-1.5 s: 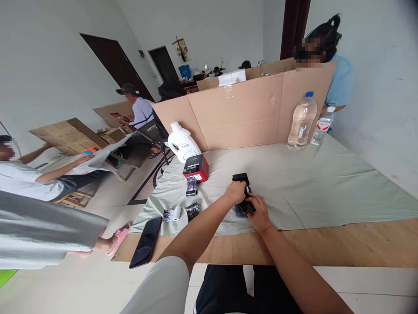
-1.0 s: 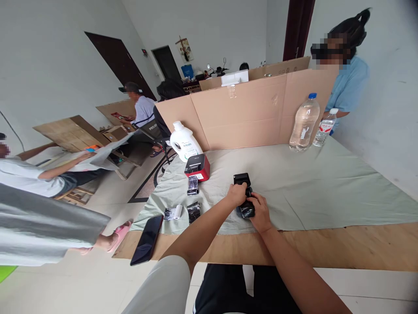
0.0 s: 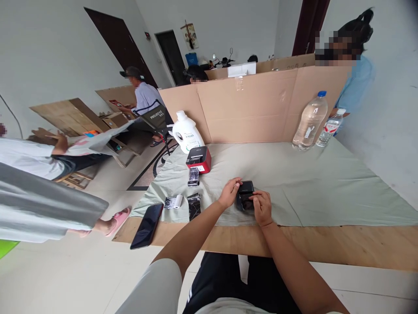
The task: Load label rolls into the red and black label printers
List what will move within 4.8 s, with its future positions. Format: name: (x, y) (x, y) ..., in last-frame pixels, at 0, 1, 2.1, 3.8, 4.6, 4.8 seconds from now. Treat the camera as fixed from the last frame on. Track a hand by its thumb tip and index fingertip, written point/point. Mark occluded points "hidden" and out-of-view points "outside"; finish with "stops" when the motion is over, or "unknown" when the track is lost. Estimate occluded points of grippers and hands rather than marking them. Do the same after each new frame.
black label printer: (246, 195) (245, 196) (269, 170) (304, 164) stops
red label printer with black lid: (199, 159) (199, 159) (199, 159) (246, 183) (248, 189) (248, 189)
left hand: (238, 183)/(241, 179) (243, 200)/(243, 189) (248, 207)/(249, 196) (234, 184)/(234, 179) (237, 190)/(243, 180) (236, 192)/(243, 182)
right hand: (257, 198)/(250, 200) (247, 196)/(250, 190) (266, 177)/(280, 166) (254, 194)/(252, 182) (252, 199)/(259, 188) (252, 202)/(259, 190)

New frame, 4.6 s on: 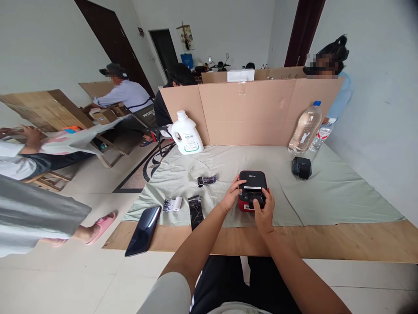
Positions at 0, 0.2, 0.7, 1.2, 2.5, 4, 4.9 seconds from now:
label roll with long black strip: (195, 211) (195, 211) (195, 211) (195, 211) (195, 211) (235, 202) (257, 190)
black and white label roll: hidden hidden hidden hidden (245, 188) hidden (176, 217)
left hand: (241, 191)/(246, 181) (240, 194)/(246, 183) (240, 194)/(244, 177) (246, 171)/(241, 165) (245, 187)/(247, 182) (232, 197)/(237, 193) (251, 189)/(257, 184)
right hand: (256, 199)/(262, 189) (256, 202)/(263, 191) (256, 203)/(270, 191) (263, 203)/(269, 191) (264, 202)/(267, 191) (253, 203)/(269, 191) (257, 204)/(254, 198)

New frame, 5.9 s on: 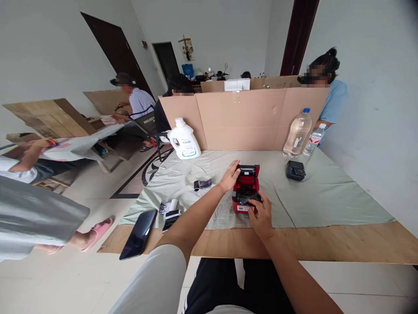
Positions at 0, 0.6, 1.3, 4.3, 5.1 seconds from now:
black label printer: (295, 171) (295, 171) (295, 171) (293, 166) (261, 184)
red label printer with black lid: (246, 189) (247, 192) (246, 193) (193, 166) (193, 166)
left hand: (239, 169)/(240, 162) (238, 195)/(242, 189) (236, 206)/(242, 190) unknown
right hand: (251, 206)/(249, 201) (250, 206)/(248, 203) (247, 206)/(247, 191) (284, 169)/(296, 163) (260, 190)/(270, 179)

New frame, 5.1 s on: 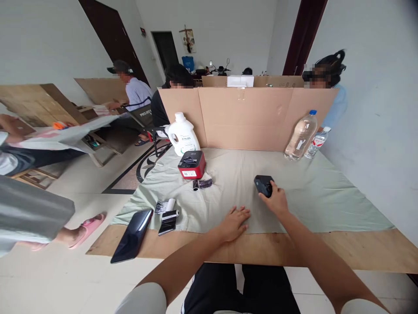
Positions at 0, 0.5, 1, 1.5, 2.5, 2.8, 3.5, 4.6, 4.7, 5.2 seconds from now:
black label printer: (264, 186) (253, 197) (252, 199) (252, 199) (252, 201) (253, 201) (253, 200) (255, 195) stops
left hand: (248, 225)/(252, 213) (243, 198)/(244, 192) (242, 195)/(242, 194) (245, 194)/(242, 193) (246, 196)/(245, 187) (245, 195)/(245, 187) (245, 186)/(242, 192) (254, 195)/(253, 192) stops
right hand: (262, 192)/(273, 181) (244, 201)/(258, 192) (255, 200)/(255, 198) (254, 201)/(261, 190) (258, 196)/(258, 188) (259, 191)/(260, 184) (264, 195)/(262, 188) (263, 194)/(259, 190) stops

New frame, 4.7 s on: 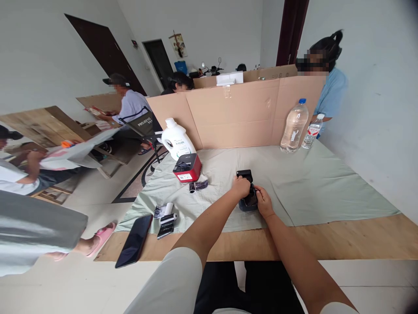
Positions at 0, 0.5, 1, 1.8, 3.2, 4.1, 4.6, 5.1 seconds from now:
small purple-black label roll: (199, 186) (199, 186) (199, 186) (199, 186) (251, 190) stops
label roll with long black strip: (250, 193) (251, 194) (245, 193) (173, 239) (189, 207) stops
left hand: (248, 193)/(248, 191) (247, 194)/(249, 188) (246, 189)/(250, 184) (188, 221)/(193, 213) (241, 190)/(254, 184) (242, 194)/(254, 180) (241, 190)/(245, 185) (240, 190)/(244, 186)

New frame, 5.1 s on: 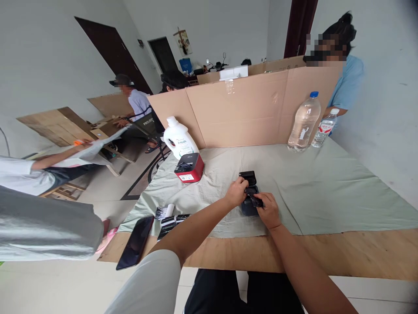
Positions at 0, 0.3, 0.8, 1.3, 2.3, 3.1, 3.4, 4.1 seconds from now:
small purple-black label roll: (252, 193) (252, 193) (252, 194) (251, 196) (252, 203) hidden hidden hidden
left hand: (244, 192)/(248, 188) (243, 191)/(248, 187) (243, 195)/(247, 190) (241, 194)/(250, 192) (242, 179)/(245, 175) (250, 214)/(252, 197) (246, 213)/(252, 197) (247, 216)/(241, 196)
right hand: (258, 200)/(253, 196) (259, 202)/(253, 196) (258, 202)/(251, 197) (257, 203)/(251, 199) (257, 207)/(252, 203) (248, 205)/(252, 196) (247, 208)/(252, 196) (247, 202)/(258, 183)

